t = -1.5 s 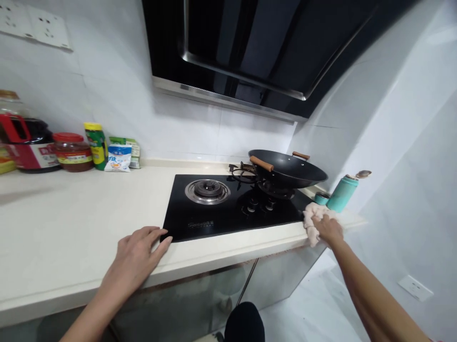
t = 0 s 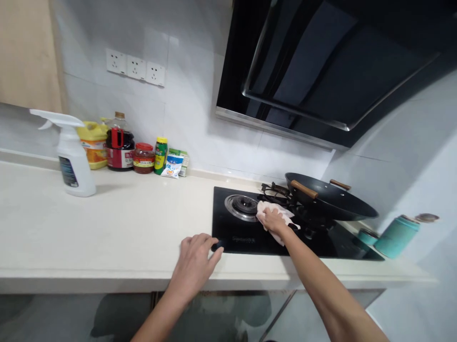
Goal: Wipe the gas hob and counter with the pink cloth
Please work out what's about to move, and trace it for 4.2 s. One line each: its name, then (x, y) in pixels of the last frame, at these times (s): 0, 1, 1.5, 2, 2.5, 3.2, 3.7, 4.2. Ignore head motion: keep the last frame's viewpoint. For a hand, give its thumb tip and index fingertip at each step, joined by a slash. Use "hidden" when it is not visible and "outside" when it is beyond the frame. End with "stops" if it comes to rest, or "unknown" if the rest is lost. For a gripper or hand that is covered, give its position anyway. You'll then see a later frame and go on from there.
pink cloth: (271, 217) (266, 220) (255, 219) (242, 217) (228, 215) (244, 221) (258, 223) (258, 199)

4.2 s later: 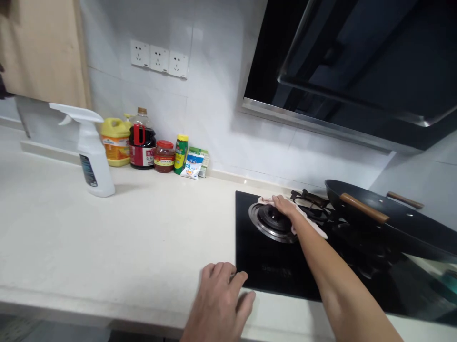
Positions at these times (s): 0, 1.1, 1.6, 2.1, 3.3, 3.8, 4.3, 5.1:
pink cloth: (289, 210) (260, 230) (296, 259) (303, 254) (175, 241) (273, 255) (305, 278) (113, 267)
left hand: (247, 290)/(251, 280) (245, 290)/(245, 282) (264, 267)/(261, 254) (365, 284)/(321, 249) (177, 253)/(175, 248) (306, 284)/(293, 261) (377, 333)/(340, 275) (155, 263)/(158, 245)
right hand: (266, 202)/(270, 200) (285, 240)/(282, 240) (349, 297)/(337, 288) (389, 299)/(382, 294) (383, 290)/(385, 289) (384, 290)/(384, 289) (382, 289)/(385, 288) (386, 292)/(386, 290)

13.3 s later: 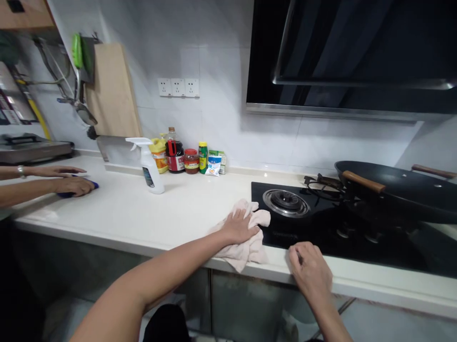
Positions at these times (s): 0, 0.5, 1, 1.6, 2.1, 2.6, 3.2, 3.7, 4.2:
pink cloth: (243, 237) (238, 245) (236, 241) (238, 250) (240, 231) (235, 230) (231, 223) (234, 215) (243, 177)
left hand: (260, 228)/(252, 213) (225, 249)/(226, 228) (216, 274)/(221, 251) (221, 263)/(220, 248) (217, 218)/(221, 220) (203, 207)/(205, 199) (217, 238)/(214, 244) (201, 202)/(196, 207) (192, 136)/(189, 140)
right hand: (293, 248)/(292, 254) (256, 288)/(248, 253) (238, 271)/(233, 259) (245, 218)/(241, 220) (253, 192)/(253, 195) (262, 217)/(255, 207) (273, 213)/(274, 218) (284, 205)/(282, 206) (300, 141)/(300, 145)

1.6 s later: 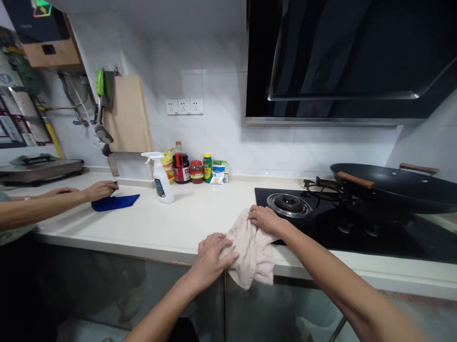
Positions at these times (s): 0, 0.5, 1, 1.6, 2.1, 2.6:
pink cloth: (250, 249) (250, 231) (245, 231) (241, 224) (244, 216) (250, 181)
left hand: (236, 260)/(234, 247) (228, 221)/(231, 223) (214, 211)/(215, 204) (230, 237)/(228, 243) (215, 205)/(209, 210) (205, 148)/(202, 151)
right hand: (253, 220)/(250, 222) (259, 195)/(259, 197) (269, 217)/(262, 209) (279, 213)/(280, 217) (287, 205)/(286, 206) (296, 148)/(296, 151)

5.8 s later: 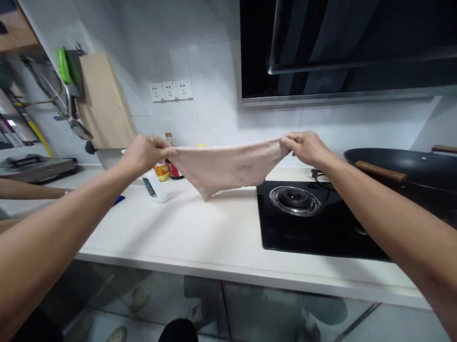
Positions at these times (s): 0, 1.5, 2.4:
pink cloth: (228, 169) (232, 215) (256, 207)
left hand: (175, 151)/(168, 154) (210, 209)/(203, 210) (278, 215)/(270, 204)
right hand: (279, 139)/(283, 149) (311, 250)/(304, 242) (315, 257)/(307, 249)

